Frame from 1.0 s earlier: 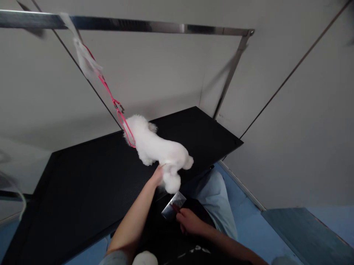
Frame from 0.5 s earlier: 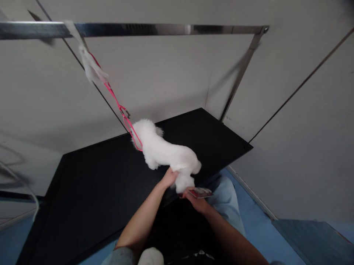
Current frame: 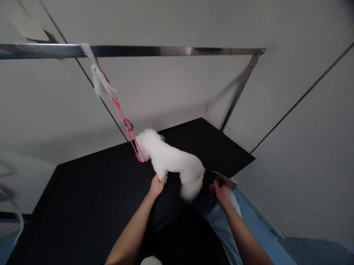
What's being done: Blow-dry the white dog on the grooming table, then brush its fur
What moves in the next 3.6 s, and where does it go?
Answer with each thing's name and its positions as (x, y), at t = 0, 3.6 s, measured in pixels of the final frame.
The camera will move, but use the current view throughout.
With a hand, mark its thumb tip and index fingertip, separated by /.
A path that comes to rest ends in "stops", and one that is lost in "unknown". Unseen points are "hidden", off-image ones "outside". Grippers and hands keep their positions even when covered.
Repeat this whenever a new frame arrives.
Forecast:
slicker brush with red handle: (223, 180) (172, 194)
right hand: (212, 181)/(212, 187) (174, 193)/(175, 196)

